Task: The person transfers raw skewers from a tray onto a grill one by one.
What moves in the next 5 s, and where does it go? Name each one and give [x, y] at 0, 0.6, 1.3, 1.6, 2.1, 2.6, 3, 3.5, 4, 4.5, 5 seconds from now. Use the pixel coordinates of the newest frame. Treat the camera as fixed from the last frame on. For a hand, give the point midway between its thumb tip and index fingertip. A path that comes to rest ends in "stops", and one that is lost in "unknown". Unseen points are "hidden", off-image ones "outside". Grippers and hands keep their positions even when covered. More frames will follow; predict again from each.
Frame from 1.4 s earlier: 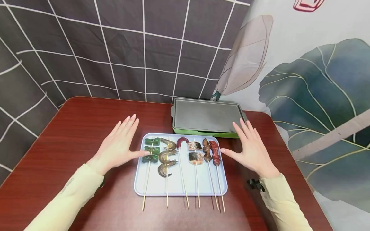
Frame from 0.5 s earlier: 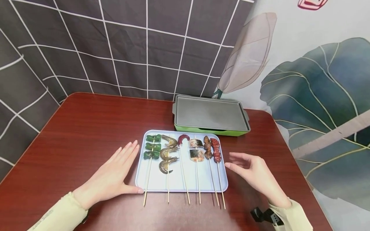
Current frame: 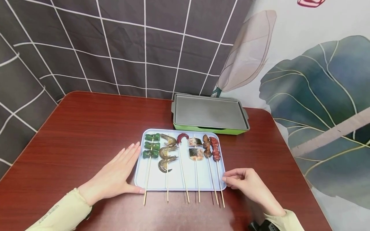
red meat skewer: [217, 157] [217, 157] [216, 156] [217, 157] [222, 157] [231, 140] [242, 118] [240, 114] stops
right hand: [226, 178] [220, 178] [220, 178] [222, 178] [230, 181] [240, 165] [249, 136] [247, 128] [248, 126] [253, 130] [240, 150]

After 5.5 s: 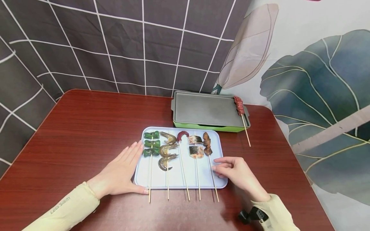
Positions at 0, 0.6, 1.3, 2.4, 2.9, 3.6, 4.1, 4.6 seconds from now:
brown meat skewer: [208, 153] [208, 153] [220, 150] [232, 125] [235, 105] [232, 111] stops
right hand: [216, 166] [213, 167] [227, 160] [242, 144] [242, 119] [238, 119] [229, 133] [209, 163]

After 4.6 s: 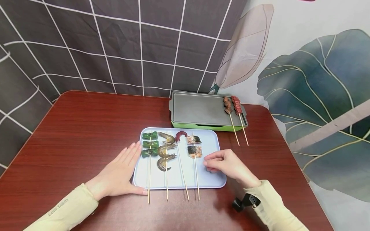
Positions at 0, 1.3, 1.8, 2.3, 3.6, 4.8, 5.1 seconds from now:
fish piece skewer: [195, 154] [199, 156] [209, 149] [221, 122] [220, 111] stops
right hand: [207, 162] [205, 173] [218, 168] [227, 141] [225, 120] [203, 150] [195, 160]

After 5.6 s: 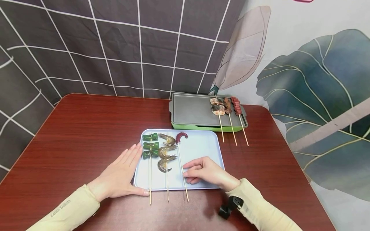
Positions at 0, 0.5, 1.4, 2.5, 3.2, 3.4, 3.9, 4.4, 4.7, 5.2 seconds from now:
octopus tentacle skewer: [179, 150] [179, 150] [185, 148] [216, 101] [206, 106] [205, 107] stops
right hand: [186, 172] [185, 174] [193, 173] [224, 131] [213, 121] [211, 122] [209, 122] [208, 122] stops

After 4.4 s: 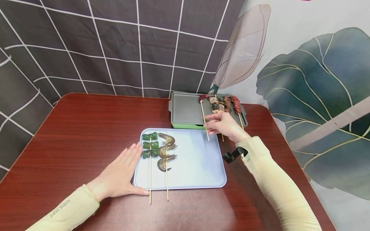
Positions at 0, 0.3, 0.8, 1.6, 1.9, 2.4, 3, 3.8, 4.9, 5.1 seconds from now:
right hand: [207, 122] [208, 122] [209, 124] [210, 129] [204, 138] [193, 150] [178, 168] [170, 178] [179, 177] [183, 178]

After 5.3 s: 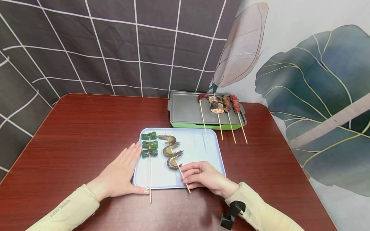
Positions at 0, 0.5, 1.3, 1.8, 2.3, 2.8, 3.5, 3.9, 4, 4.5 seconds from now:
shrimp skewer: [172, 153] [174, 151] [181, 130] [186, 107] [190, 109] stops
right hand: [184, 177] [188, 177] [195, 160] [193, 128] [195, 124] [197, 126] [200, 128] [202, 126] [199, 130] [172, 156]

